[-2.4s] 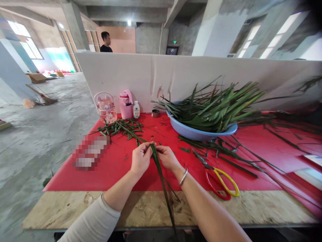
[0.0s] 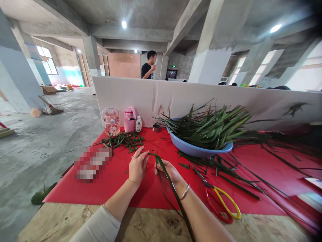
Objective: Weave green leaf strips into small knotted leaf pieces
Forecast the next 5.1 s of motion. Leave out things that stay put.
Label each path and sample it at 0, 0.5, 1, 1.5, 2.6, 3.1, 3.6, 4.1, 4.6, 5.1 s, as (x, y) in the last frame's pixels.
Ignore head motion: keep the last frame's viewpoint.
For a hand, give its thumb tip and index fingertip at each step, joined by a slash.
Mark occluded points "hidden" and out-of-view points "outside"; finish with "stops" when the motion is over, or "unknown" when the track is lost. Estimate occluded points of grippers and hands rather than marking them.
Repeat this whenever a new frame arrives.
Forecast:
long green leaf strip with a knotted section: (159, 162) (179, 158) (182, 157) (186, 160) (166, 159) (156, 159) (162, 160) (156, 160) (159, 163) (159, 162)
left hand: (147, 157)/(149, 151) (142, 154)/(144, 152) (139, 153)/(140, 148) (138, 167)/(145, 154) (164, 160)/(165, 157) (159, 157)/(159, 158) (165, 159)/(166, 160) (157, 160)/(158, 158) (160, 164)/(160, 164) (158, 162)/(159, 164)
right hand: (157, 165)/(156, 167) (179, 157)/(177, 160) (184, 162)/(181, 166) (189, 164)/(185, 168) (164, 161)/(160, 161) (165, 158)/(164, 154) (161, 161)/(160, 150) (158, 160)/(159, 165) (163, 155)/(160, 159) (164, 153)/(161, 162)

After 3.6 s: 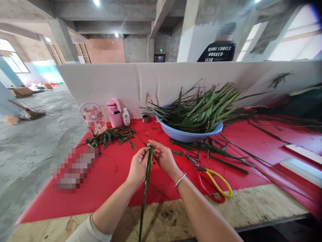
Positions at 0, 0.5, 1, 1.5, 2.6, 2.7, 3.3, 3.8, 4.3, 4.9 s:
long green leaf strip with a knotted section: (150, 153) (144, 153) (147, 157) (147, 155) (142, 159) (143, 159) (147, 157) stops
left hand: (153, 152)/(154, 153) (145, 154)/(146, 151) (148, 157)/(149, 157) (146, 156)/(149, 157) (143, 155)/(146, 155) (144, 156)/(147, 156) (144, 155)/(146, 157) (147, 157)/(150, 162) (151, 160)/(151, 164) (150, 158)/(150, 164)
right hand: (150, 154)/(148, 142) (145, 154)/(148, 158) (151, 147)/(149, 152) (152, 145)/(151, 154) (152, 156)/(151, 151) (150, 154)/(151, 146) (151, 155)/(150, 156) (149, 167)/(148, 166) (161, 151)/(156, 150) (166, 134)/(168, 137)

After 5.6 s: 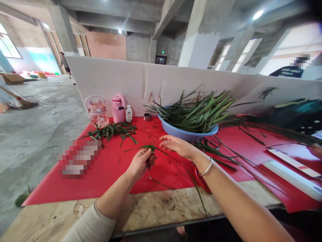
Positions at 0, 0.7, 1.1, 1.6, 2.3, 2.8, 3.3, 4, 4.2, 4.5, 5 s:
left hand: (153, 149)/(153, 155) (154, 150)/(157, 153) (156, 151)/(157, 155) (156, 151)/(156, 155) (153, 150)/(153, 154) (151, 147)/(151, 154) (157, 151)/(153, 158) (160, 154)/(157, 161) (158, 153)/(156, 160) (158, 153)/(157, 158) (154, 150)/(153, 155)
right hand: (162, 143)/(160, 144) (153, 146)/(154, 148) (155, 145)/(155, 148) (158, 144)/(154, 140) (167, 145)/(165, 152) (154, 144)/(149, 137) (164, 142)/(163, 144) (159, 150)/(158, 147) (158, 147)/(160, 148) (156, 147)/(159, 146) (157, 148)/(156, 147)

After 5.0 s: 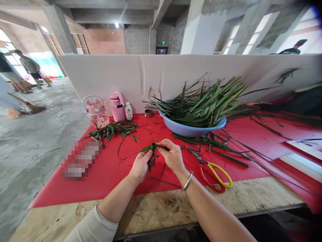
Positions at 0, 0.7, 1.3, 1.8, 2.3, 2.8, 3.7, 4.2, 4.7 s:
long green leaf strip with a knotted section: (153, 147) (147, 147) (148, 146) (151, 147) (146, 144) stops
left hand: (154, 149)/(153, 155) (146, 145)/(146, 149) (150, 147)/(149, 151) (152, 147)/(152, 154) (146, 144)/(145, 152) (149, 147)/(149, 154) (148, 145)/(151, 143) (146, 144)/(150, 147) (146, 144)/(150, 143)
right hand: (157, 147)/(155, 146) (148, 166)/(146, 143) (151, 152)/(148, 140) (155, 149)/(149, 140) (164, 139)/(162, 133) (151, 150)/(146, 141) (150, 151)/(145, 146) stops

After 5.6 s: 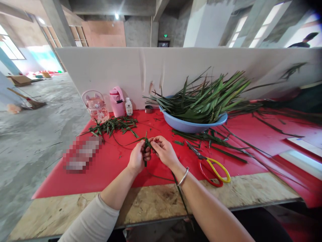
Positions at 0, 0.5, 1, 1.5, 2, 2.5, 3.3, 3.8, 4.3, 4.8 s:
long green leaf strip with a knotted section: (147, 143) (147, 142) (150, 142) (150, 142) (154, 145) (153, 147) (142, 142) (151, 145) (154, 141) (137, 140)
left hand: (146, 140)/(152, 141) (145, 141)/(150, 137) (152, 145)/(153, 140) (150, 146)/(152, 145) (155, 146)/(154, 139) (151, 147)/(154, 143) (143, 142)/(147, 144) (151, 146)/(154, 149) (149, 146)/(152, 146) (140, 140)/(142, 138)
right hand: (152, 143)/(152, 144) (154, 143)/(154, 144) (153, 143)/(152, 143) (153, 144)/(152, 143) (153, 145)/(153, 145) (152, 145)/(153, 147) (163, 139)/(160, 139) (160, 138)/(158, 134) (160, 140)/(161, 130) (168, 138)/(154, 151)

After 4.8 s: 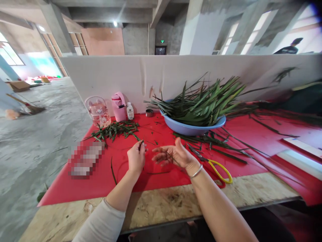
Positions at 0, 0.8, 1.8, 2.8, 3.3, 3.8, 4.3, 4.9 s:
long green leaf strip with a knotted section: (140, 145) (148, 142) (150, 147) (148, 145) (146, 143) (151, 140) stops
left hand: (144, 144)/(145, 142) (145, 146)/(148, 143) (146, 146)/(149, 144) (145, 146)/(149, 144) (143, 144)/(146, 143) (146, 146)/(150, 145) (152, 151)/(154, 147) (152, 151)/(155, 146)
right hand: (171, 142)/(158, 154) (156, 139)/(154, 134) (152, 149)/(152, 151) (153, 145)/(153, 150) (156, 149)/(153, 155) (153, 144)/(153, 134) (156, 145)/(154, 140) (153, 144)/(155, 143)

